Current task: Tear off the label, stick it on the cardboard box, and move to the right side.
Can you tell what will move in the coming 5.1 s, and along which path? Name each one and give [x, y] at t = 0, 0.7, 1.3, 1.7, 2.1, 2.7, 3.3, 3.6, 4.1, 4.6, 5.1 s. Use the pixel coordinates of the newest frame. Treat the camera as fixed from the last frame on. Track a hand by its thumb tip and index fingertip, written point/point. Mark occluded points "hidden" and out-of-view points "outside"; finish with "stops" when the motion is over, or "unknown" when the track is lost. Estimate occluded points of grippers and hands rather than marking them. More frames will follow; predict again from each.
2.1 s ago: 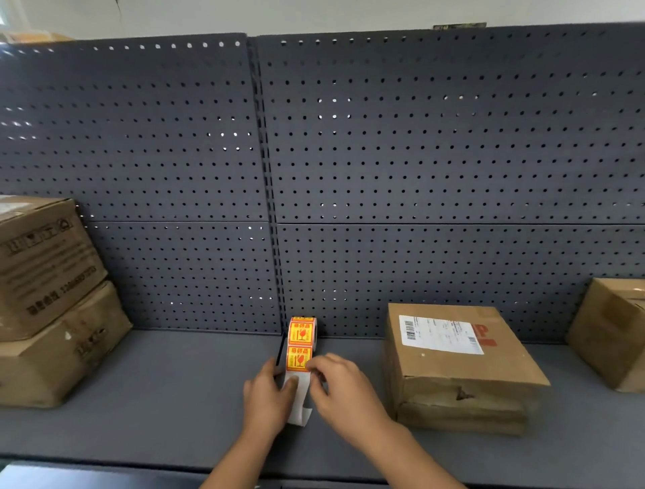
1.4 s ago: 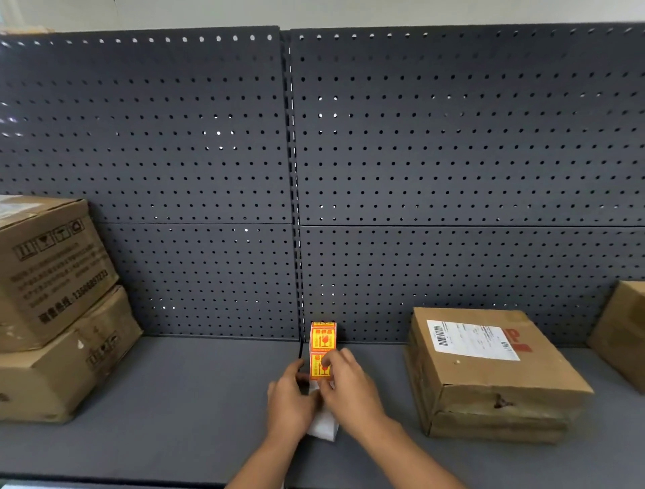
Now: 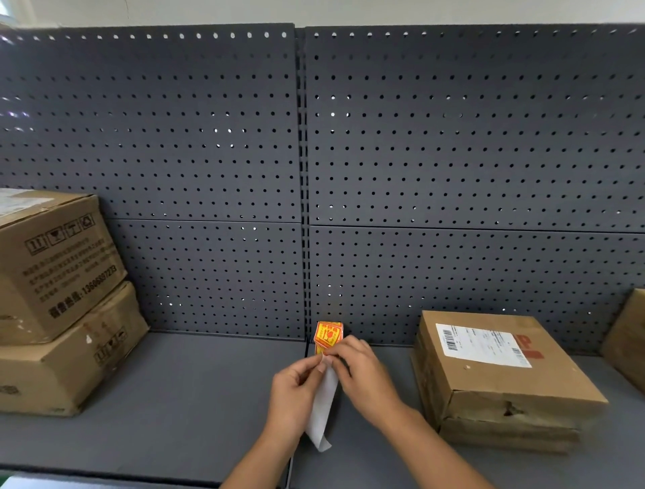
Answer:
yellow and red fragile sticker: [324, 349] [327, 348] [333, 349] [349, 334] [351, 332] [372, 341] [463, 349] [509, 348] [562, 351] [585, 353] [575, 373]
left hand: [324, 367]/[330, 358] [327, 361]/[332, 361] [320, 371]/[317, 368] [317, 373]/[318, 370] [324, 352]/[334, 353] [364, 347]/[371, 348] [449, 353]/[456, 356] [498, 345]/[504, 355] [547, 343]/[547, 344] [572, 351]/[550, 337] [566, 371]/[550, 356]
right hand: [328, 355]/[323, 354] [331, 354]/[329, 358] [346, 348]/[346, 356] [366, 330]/[365, 338] [365, 337]/[364, 341] [404, 336]/[401, 331] [482, 346]/[486, 348] [529, 346]/[530, 347] [586, 354]/[586, 353] [598, 355]/[600, 348] [582, 374]/[592, 371]

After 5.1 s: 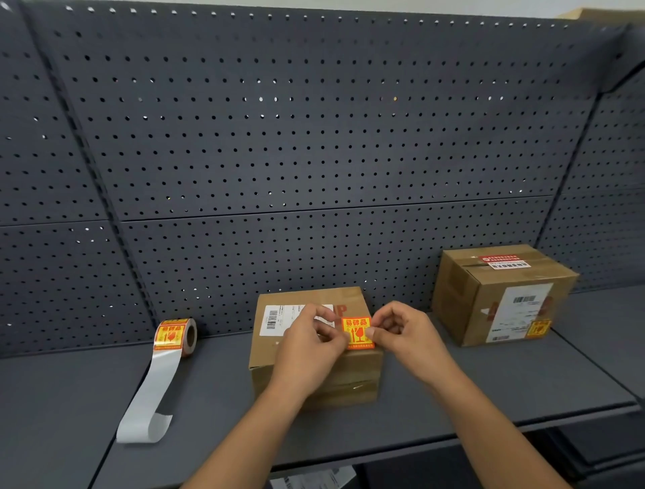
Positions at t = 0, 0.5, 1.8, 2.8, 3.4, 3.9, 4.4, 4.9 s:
left hand: [349, 332]/[336, 321] [350, 336]/[339, 325] [349, 337]/[341, 331] [344, 333]/[336, 328] [347, 322]/[333, 324] [347, 318]/[333, 317] [346, 317]/[332, 319] [336, 314]/[332, 318]
right hand: [366, 332]/[373, 328] [367, 336]/[371, 332] [356, 335]/[368, 328] [364, 327]/[366, 340] [359, 323]/[370, 336] [356, 317]/[368, 332] [361, 319]/[369, 335] [368, 319]/[370, 338]

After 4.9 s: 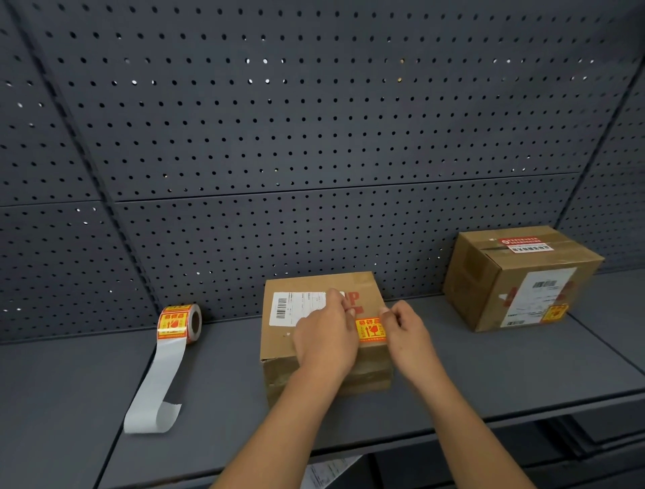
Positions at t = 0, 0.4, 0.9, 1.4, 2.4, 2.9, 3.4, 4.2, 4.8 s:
yellow and red fragile sticker: [370, 330] [372, 327] [371, 328] [381, 334] [366, 360] [369, 362] [434, 372] outside outside
cardboard box with red letters and shipping label: [326, 334] [326, 334] [328, 336] [328, 309] [323, 323] [325, 324] [384, 325] [572, 336] [587, 325]
left hand: [350, 301]/[345, 305] [284, 295]/[285, 292] [289, 312]/[290, 318] [286, 316]/[280, 285] [257, 275]/[251, 272] [278, 290]/[289, 294] [333, 286]/[335, 285] [525, 287]/[484, 280] [557, 282]/[503, 282]
right hand: [383, 306]/[385, 326] [402, 290]/[395, 299] [360, 297]/[359, 309] [372, 303]/[370, 287] [388, 266]/[387, 257] [371, 277]/[362, 283] [442, 275]/[430, 280] outside/[633, 283] outside/[632, 284]

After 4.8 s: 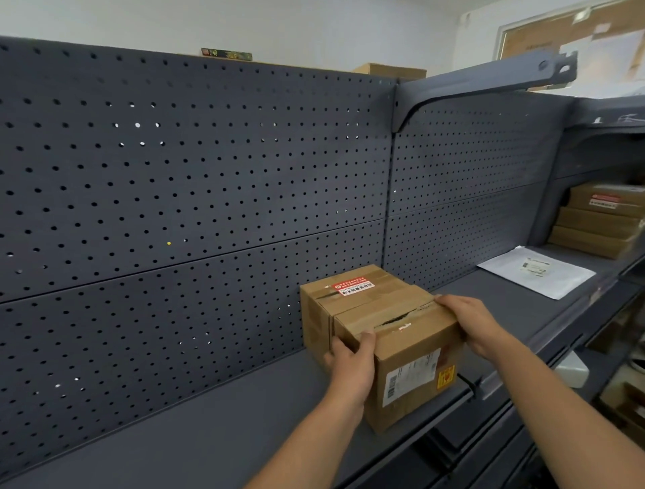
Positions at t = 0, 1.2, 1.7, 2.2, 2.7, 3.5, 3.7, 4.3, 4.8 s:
yellow and red fragile sticker: [445, 377] hidden [435, 410] hidden hidden hidden hidden hidden hidden
cardboard box with red letters and shipping label: [400, 355] [282, 433] stops
left hand: [367, 324]/[337, 330] [258, 371]/[255, 342] [95, 475]/[98, 430] outside outside unknown
right hand: [434, 296]/[429, 306] [348, 331]/[342, 309] [213, 407]/[213, 378] outside/[20, 452] outside unknown

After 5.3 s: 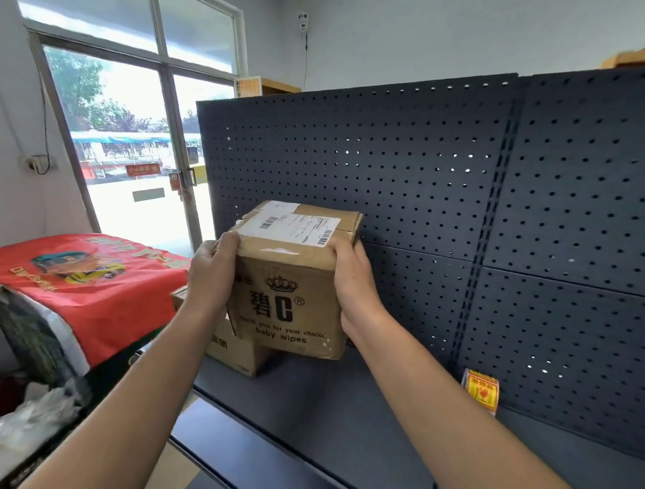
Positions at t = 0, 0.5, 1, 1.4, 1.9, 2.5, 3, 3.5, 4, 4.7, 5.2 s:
baby wipes cardboard box: [292, 279] [471, 338] outside outside outside outside outside outside outside outside outside
left hand: [238, 232]/[244, 246] [416, 286]/[433, 284] [614, 397]/[615, 372] outside outside/[627, 389] outside/[601, 389] outside/[614, 443] outside outside [593, 376]/[599, 392] [478, 415]/[448, 391]
right hand: [337, 238]/[333, 231] [567, 293]/[536, 287] outside outside outside outside outside outside outside outside outside

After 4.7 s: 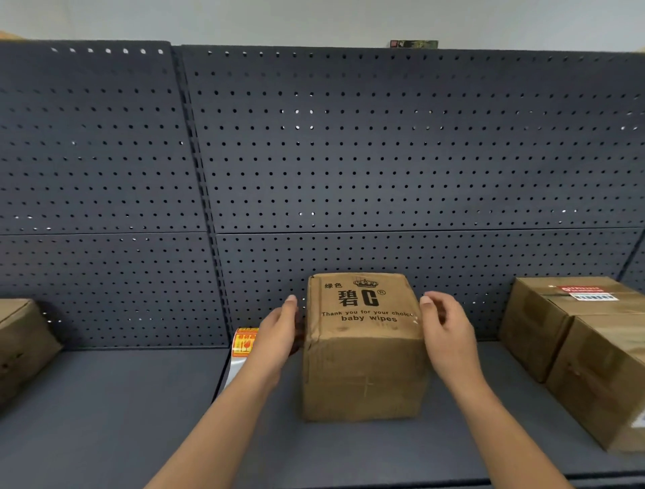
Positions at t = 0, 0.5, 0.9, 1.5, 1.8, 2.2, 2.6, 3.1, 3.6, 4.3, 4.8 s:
roll of yellow fragile labels with white backing strip: [245, 344] [245, 344] [245, 346] [238, 354] [237, 360] [235, 366] [234, 369] [236, 371] [237, 368] [241, 363] [228, 365]
yellow and red fragile sticker: [243, 344] [243, 344] [243, 346] [238, 362] [237, 376] [239, 391] [238, 390] [239, 390] [237, 380] [248, 376] [242, 373]
left hand: [290, 301]/[301, 312] [237, 365]/[218, 355] [245, 368]/[228, 353] [244, 390]/[244, 373] [238, 402]/[245, 387] [236, 414]/[248, 400] [239, 414]/[251, 399] [241, 416]/[252, 401] [244, 395]/[250, 389] [228, 403]/[232, 403] [232, 386]/[236, 381]
right hand: [424, 299]/[420, 295] [337, 348]/[327, 329] [292, 372]/[280, 357] [244, 388]/[238, 370] [241, 391]/[238, 373] [240, 404]/[239, 394] [244, 404]/[240, 396] [247, 398]/[245, 398] [247, 387]/[247, 391] [264, 366]/[260, 372] [256, 373]/[259, 377]

